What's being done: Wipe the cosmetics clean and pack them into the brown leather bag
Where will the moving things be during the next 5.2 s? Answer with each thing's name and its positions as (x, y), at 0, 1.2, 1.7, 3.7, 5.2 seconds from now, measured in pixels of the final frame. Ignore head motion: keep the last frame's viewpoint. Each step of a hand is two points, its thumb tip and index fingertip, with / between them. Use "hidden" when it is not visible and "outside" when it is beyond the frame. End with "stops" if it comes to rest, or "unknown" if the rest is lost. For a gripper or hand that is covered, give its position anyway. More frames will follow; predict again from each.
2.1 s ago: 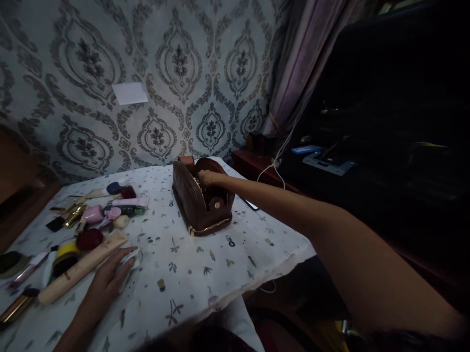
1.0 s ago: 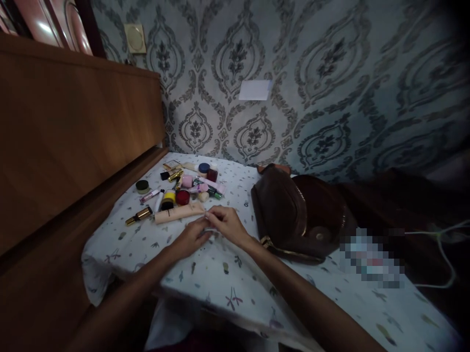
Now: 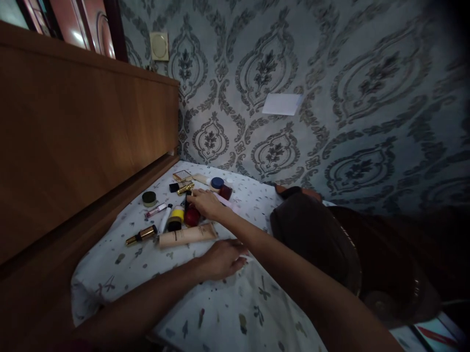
white wet wipe: (244, 256) (247, 259) (248, 259) hidden (223, 230)
square gold compact with glittery lid: (182, 176) (182, 176) (182, 176) (179, 167) (241, 223)
right hand: (194, 202)/(189, 202) (195, 205)/(188, 205) (189, 201)/(183, 200) (177, 172)/(185, 166) (248, 220)/(238, 217)

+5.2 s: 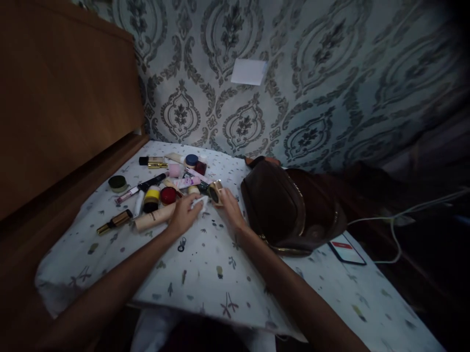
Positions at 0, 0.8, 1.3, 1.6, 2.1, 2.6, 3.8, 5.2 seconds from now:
square gold compact with glittery lid: (215, 193) (214, 221) (216, 221) (217, 222) (231, 227) (217, 221) (213, 220) (213, 222)
left hand: (202, 201)/(203, 202) (201, 204)/(206, 204) (195, 224)/(202, 220) (199, 214)/(203, 215) (219, 218)/(222, 218) (202, 234)/(215, 233) (178, 197)/(182, 196) (170, 165)/(168, 165)
right hand: (221, 189)/(213, 188) (212, 233)/(217, 201) (213, 234)/(218, 201) (216, 236)/(223, 198) (214, 236)/(228, 196) (214, 235)/(224, 197) (216, 235)/(218, 204) (216, 234)/(215, 209)

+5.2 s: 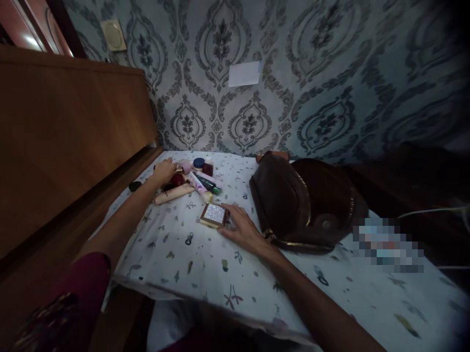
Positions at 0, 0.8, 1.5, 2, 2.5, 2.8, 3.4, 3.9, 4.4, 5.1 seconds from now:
white wet wipe: hidden hidden hidden (158, 203) (198, 206) (228, 205) (211, 202) (206, 204) (192, 210) (188, 213)
square gold compact with glittery lid: (214, 215) (214, 214) (214, 215) (213, 215) (212, 219) (226, 223) (211, 224) (209, 226) stops
yellow and black jar: (163, 198) (163, 198) (162, 181) stops
left hand: (177, 168)/(176, 169) (147, 205)/(126, 184) (155, 185)/(145, 175) (160, 202)/(162, 193) (205, 206)/(205, 202) (225, 211)/(228, 213) (217, 204)/(217, 205) (214, 207)/(210, 209) (201, 211)/(199, 211) (193, 214)/(195, 210)
right hand: (220, 228)/(218, 205) (220, 228)/(218, 206) (220, 228)/(218, 206) (218, 229)/(217, 205) (217, 235)/(219, 200) (217, 234)/(227, 193) (210, 237)/(218, 198) (208, 238)/(206, 224) (208, 241)/(209, 221) (205, 243)/(205, 214)

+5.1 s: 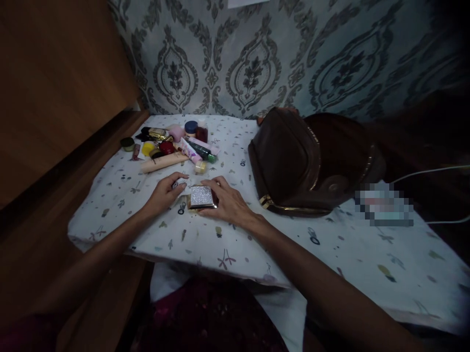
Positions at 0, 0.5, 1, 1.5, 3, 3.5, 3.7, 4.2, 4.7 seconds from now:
white wet wipe: (180, 184) (184, 193) (187, 186) (189, 194) (193, 196) (193, 190) (194, 195) (194, 197) (203, 191)
square gold compact with glittery lid: (202, 197) (208, 191) (209, 197) (208, 194) (210, 195) (213, 195) stops
left hand: (186, 185)/(189, 180) (190, 194)/(193, 188) (192, 188)/(194, 182) (191, 199)/(196, 191) (188, 200)/(198, 189) (193, 192)/(201, 187) (192, 200)/(200, 196) (194, 202)/(198, 197) (194, 205)/(209, 195)
right hand: (200, 212)/(199, 183) (199, 203)/(209, 178) (214, 213)/(210, 181) (207, 208)/(217, 190) (211, 209)/(214, 185) (210, 208)/(217, 184) (210, 206)/(218, 183) (213, 211)/(218, 183) (218, 211)/(220, 190)

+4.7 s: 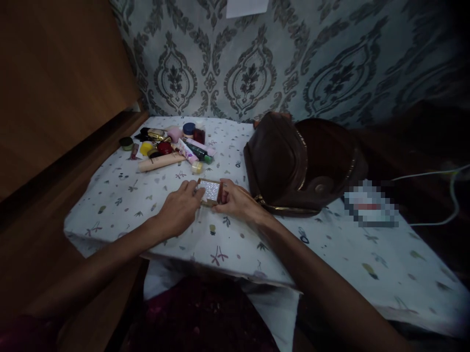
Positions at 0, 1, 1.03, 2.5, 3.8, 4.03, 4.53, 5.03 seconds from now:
white wet wipe: (198, 190) (191, 187) (191, 187) (183, 190) (196, 184) (203, 176) (218, 196) (199, 181)
square gold compact with glittery lid: (210, 192) (207, 191) (206, 191) (203, 192) (220, 176) (218, 179) (216, 179) (213, 185)
left hand: (189, 203)/(204, 194) (188, 192)/(200, 180) (186, 194)/(199, 181) (184, 193)/(189, 180) (196, 189)/(206, 177) (196, 186)/(207, 171) (202, 203)/(227, 200) (189, 189)/(203, 182)
right hand: (213, 209)/(215, 189) (208, 211)/(219, 191) (207, 211)/(218, 191) (198, 209)/(195, 182) (237, 161)/(217, 167) (230, 166)/(214, 171) (226, 167)/(213, 165) (207, 207)/(207, 170)

